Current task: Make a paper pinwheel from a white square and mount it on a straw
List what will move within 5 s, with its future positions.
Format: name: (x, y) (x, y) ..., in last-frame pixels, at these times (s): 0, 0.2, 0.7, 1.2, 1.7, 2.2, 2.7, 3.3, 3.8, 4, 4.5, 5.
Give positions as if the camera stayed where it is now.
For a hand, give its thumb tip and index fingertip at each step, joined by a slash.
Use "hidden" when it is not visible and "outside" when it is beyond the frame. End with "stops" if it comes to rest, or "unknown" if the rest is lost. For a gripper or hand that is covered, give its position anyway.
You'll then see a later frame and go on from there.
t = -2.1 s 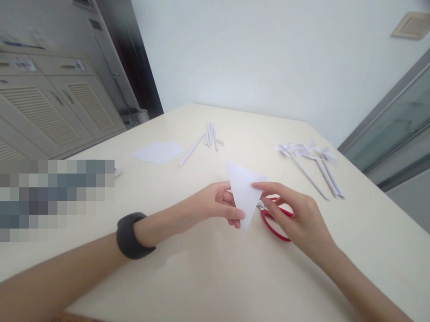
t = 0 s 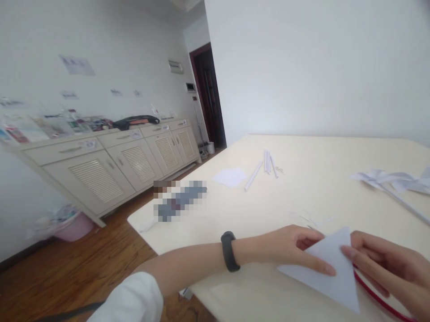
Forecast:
folded white paper triangle: (331, 268) (334, 268) (327, 259) (320, 242) (321, 245) (313, 234) (316, 244) (312, 247) (312, 249) (312, 249) (312, 250) (317, 253)
red-handled scissors: (366, 282) (366, 282) (366, 282) (361, 256) (364, 237) (372, 241) (365, 258) (364, 263) (363, 262) (362, 263) (362, 262) (367, 264)
left hand: (345, 285)/(341, 261) (347, 285)/(343, 269) (330, 260)/(333, 262) (328, 248)/(333, 230) (333, 235)/(325, 234) (321, 221)/(330, 205) (320, 214)/(332, 213) (321, 216)/(332, 217) (320, 219)/(332, 218) (322, 218)/(332, 218) (322, 218)/(332, 219) (318, 219)/(332, 219)
right hand: (342, 255)/(363, 279) (346, 245)/(368, 273) (363, 237)/(380, 267) (370, 259)/(380, 263) (365, 241)/(368, 248) (367, 239)/(363, 252) (352, 253)/(353, 263) (348, 258)/(350, 268) (343, 252)/(348, 266) (343, 253)/(350, 268) (341, 252)/(350, 268) (344, 254)/(368, 276)

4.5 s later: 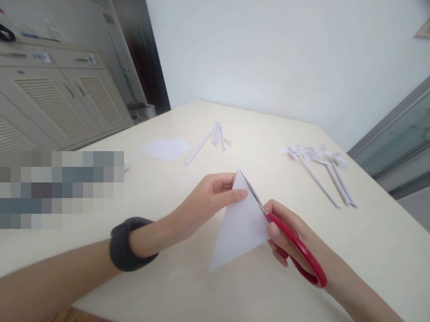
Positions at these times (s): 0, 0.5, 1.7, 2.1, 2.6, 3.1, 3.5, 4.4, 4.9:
folded white paper triangle: (239, 225) (243, 227) (242, 228) (240, 230) (242, 233) (242, 228) (242, 231) (242, 235) (243, 234)
left hand: (253, 191)/(261, 191) (249, 193)/(261, 190) (251, 191)/(264, 187) (251, 194)/(263, 190) (252, 197)/(262, 196) (251, 200)/(256, 200) (245, 183)/(236, 202) stops
right hand: (263, 222)/(268, 233) (265, 225)/(280, 237) (263, 218)/(273, 239) (261, 217)/(273, 235) (259, 216)/(269, 232) (260, 216)/(270, 231) (259, 215)/(269, 231) (258, 217)/(273, 237) (260, 215)/(272, 237)

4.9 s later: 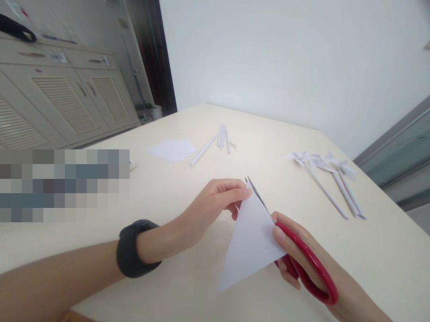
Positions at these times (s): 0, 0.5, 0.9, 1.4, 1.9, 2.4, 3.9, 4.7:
folded white paper triangle: (252, 242) (257, 250) (256, 251) (257, 253) (254, 254) (251, 257) (256, 289) (260, 266)
red-handled scissors: (284, 233) (285, 234) (284, 233) (284, 232) (281, 233) (281, 235) (288, 242) (289, 233)
left hand: (253, 191)/(246, 210) (255, 199)/(247, 218) (255, 199)/(247, 218) (256, 201)/(248, 221) (255, 202)/(246, 221) (256, 202)/(247, 221) (265, 218)/(259, 235) (266, 215)/(256, 236)
right hand: (269, 223)/(280, 246) (271, 224)/(286, 249) (268, 225)/(283, 249) (269, 226)/(279, 252) (266, 228)/(279, 254) (264, 227)/(279, 252) (279, 241)/(284, 252) (267, 241)/(281, 241)

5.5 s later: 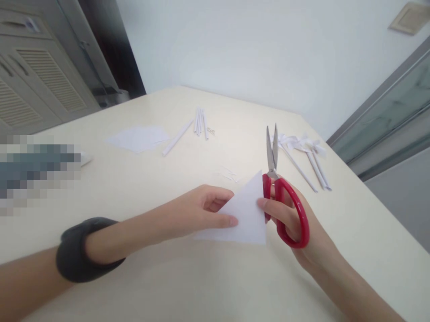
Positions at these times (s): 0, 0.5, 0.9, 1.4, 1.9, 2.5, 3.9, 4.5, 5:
folded white paper triangle: (242, 217) (243, 210) (231, 184) (244, 205) (234, 203) (227, 235) (230, 218) (210, 194) (206, 191)
red-handled scissors: (277, 188) (275, 180) (275, 182) (271, 186) (274, 187) (256, 206) (268, 200) (260, 210) (254, 218)
left hand: (242, 220)/(248, 217) (236, 210)/(240, 202) (220, 175)/(217, 175) (226, 210)/(234, 209) (229, 185)/(223, 173) (234, 189)/(228, 200) (242, 209)/(244, 221) (224, 178)/(229, 175) (220, 170)/(222, 162)
right hand: (257, 202)/(268, 199) (263, 191)/(267, 186) (265, 192)/(267, 189) (257, 193)/(262, 193) (253, 197)/(268, 187) (238, 214)/(253, 202) (244, 209)/(261, 200) (247, 204)/(250, 216) (240, 215)/(254, 230)

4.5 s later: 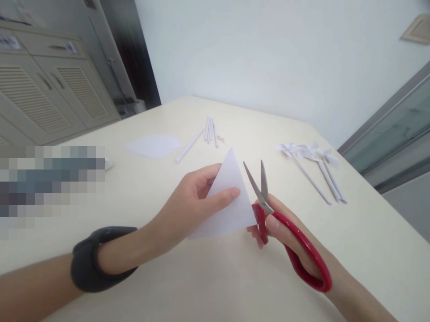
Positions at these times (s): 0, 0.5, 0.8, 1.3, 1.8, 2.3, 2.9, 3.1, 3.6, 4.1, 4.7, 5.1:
folded white paper triangle: (226, 202) (222, 199) (226, 203) (227, 198) (229, 207) (223, 195) (223, 205) (222, 205) (221, 206) (222, 209) stops
red-handled scissors: (275, 221) (270, 229) (270, 230) (281, 211) (280, 212) (277, 219) (270, 231) (268, 231) stops
left hand: (240, 187)/(244, 184) (236, 179)/(237, 171) (240, 185)/(238, 176) (243, 195)/(240, 176) (247, 209)/(247, 184) (242, 193)/(242, 188) (237, 197)/(245, 194) (237, 199)/(246, 190) (237, 197)/(244, 188) (236, 198)/(245, 191) (239, 196)/(246, 190) (240, 197)/(248, 190)
right hand: (263, 215)/(265, 227) (256, 225)/(269, 241) (255, 228)/(272, 241) (257, 220)/(272, 219) (260, 223)/(274, 214) (263, 213)/(272, 224) (256, 234)/(269, 245) (255, 233)/(270, 246) (250, 227)/(266, 243) (248, 227)/(265, 245) (248, 229)/(263, 247) (247, 229)/(266, 248)

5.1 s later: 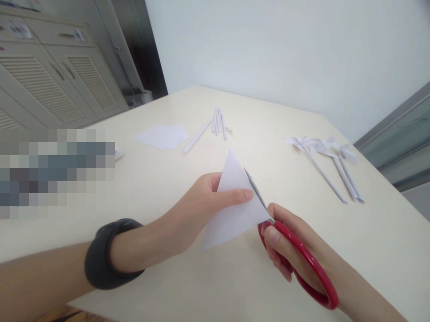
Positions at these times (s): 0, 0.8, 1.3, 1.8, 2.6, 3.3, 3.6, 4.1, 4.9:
folded white paper triangle: (234, 205) (237, 204) (239, 207) (239, 210) (239, 212) (239, 212) (243, 220) stops
left hand: (254, 192)/(261, 185) (245, 186)/(259, 178) (253, 185)/(254, 190) (253, 190)/(254, 197) (252, 193)/(254, 196) (250, 180)/(255, 182) (252, 190)/(256, 191) stops
right hand: (260, 226)/(279, 246) (263, 226)/(282, 243) (272, 222)/(282, 241) (262, 222)/(275, 238) (261, 220)/(274, 239) (266, 220)/(282, 243) (267, 220)/(284, 246) (263, 218)/(281, 241) (261, 220)/(277, 241)

